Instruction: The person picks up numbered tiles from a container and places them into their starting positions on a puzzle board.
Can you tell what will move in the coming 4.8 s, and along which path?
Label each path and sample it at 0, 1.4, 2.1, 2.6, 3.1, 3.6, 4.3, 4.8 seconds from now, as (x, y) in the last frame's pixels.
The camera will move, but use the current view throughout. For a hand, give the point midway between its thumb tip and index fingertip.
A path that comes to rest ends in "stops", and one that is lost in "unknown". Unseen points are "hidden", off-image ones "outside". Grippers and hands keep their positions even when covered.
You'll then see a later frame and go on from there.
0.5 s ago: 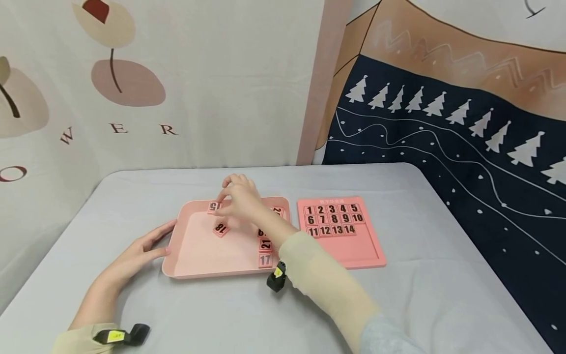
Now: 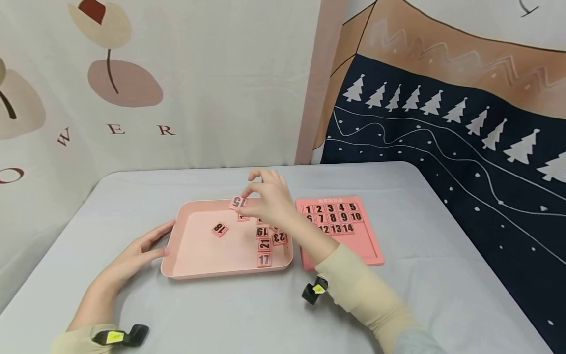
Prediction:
pink number 15 tile: (237, 203) (363, 219) (367, 224) (366, 224) (363, 226) stops
right hand: (231, 206) (356, 224) (361, 232) (360, 231) stops

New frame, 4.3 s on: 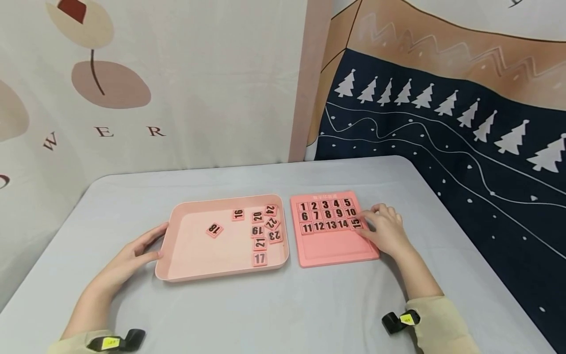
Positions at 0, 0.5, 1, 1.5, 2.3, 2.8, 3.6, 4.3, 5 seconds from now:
right hand: (349, 224) (351, 227) (352, 228) (355, 226) (352, 230) (350, 227) (293, 214) (263, 226) (245, 245)

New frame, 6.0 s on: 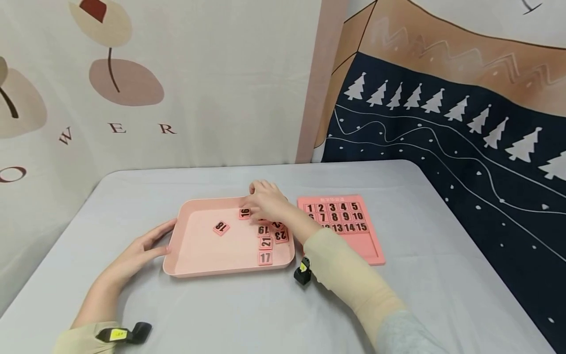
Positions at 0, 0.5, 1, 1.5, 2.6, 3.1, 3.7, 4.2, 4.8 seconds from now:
pink number 16 tile: (245, 213) (245, 213) (244, 214) (252, 206) (314, 232) (315, 241) (315, 240) hidden hidden
right hand: (235, 214) (234, 215) (233, 218) (241, 210) (305, 234) (309, 246) (307, 244) (293, 233) (261, 255)

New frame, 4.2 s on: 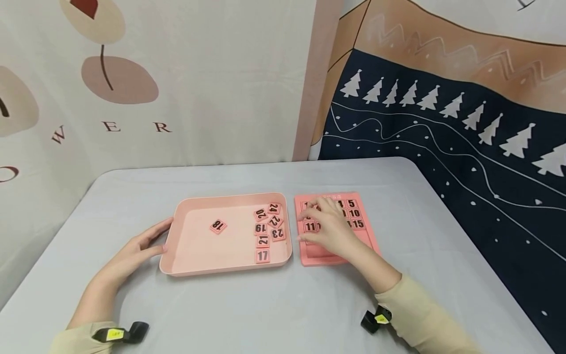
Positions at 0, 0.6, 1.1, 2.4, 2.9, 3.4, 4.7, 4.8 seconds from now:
pink number 17 tile: (263, 256) (263, 256) (263, 256) (313, 235) (326, 236) (324, 238) hidden hidden
right hand: (290, 231) (258, 254) (258, 257) (307, 238) (321, 239) (319, 239) (261, 229) (249, 228)

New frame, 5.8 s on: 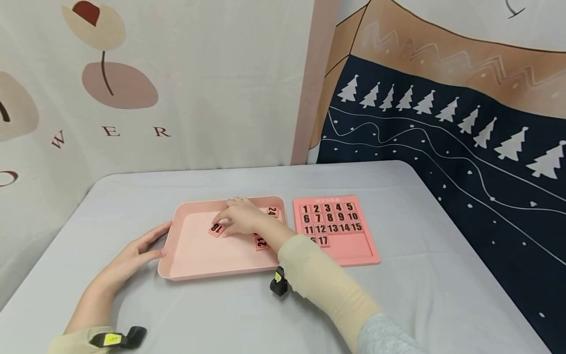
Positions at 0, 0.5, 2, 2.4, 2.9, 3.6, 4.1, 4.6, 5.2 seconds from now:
pink number 18 tile: (217, 229) (222, 230) (328, 226) (338, 232) (339, 239) (339, 240) (338, 239) (336, 240) hidden
right hand: (208, 231) (213, 231) (318, 230) (329, 238) (330, 246) (331, 250) (331, 250) (332, 248) (304, 222)

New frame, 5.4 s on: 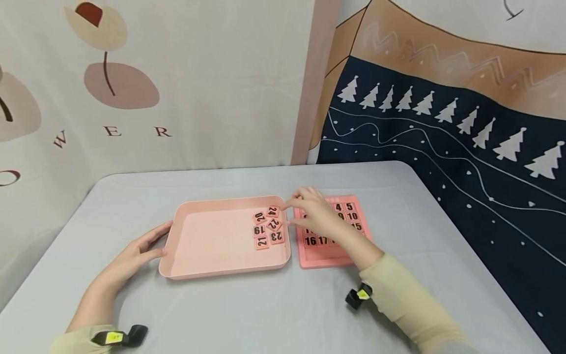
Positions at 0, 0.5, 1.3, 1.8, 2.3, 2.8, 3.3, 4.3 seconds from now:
pink number 19 tile: (259, 230) (259, 230) (256, 234) (263, 228) (307, 222) (342, 229) (350, 239) (348, 239)
right hand: (277, 216) (250, 226) (250, 234) (258, 229) (303, 228) (336, 236) (345, 248) (331, 217)

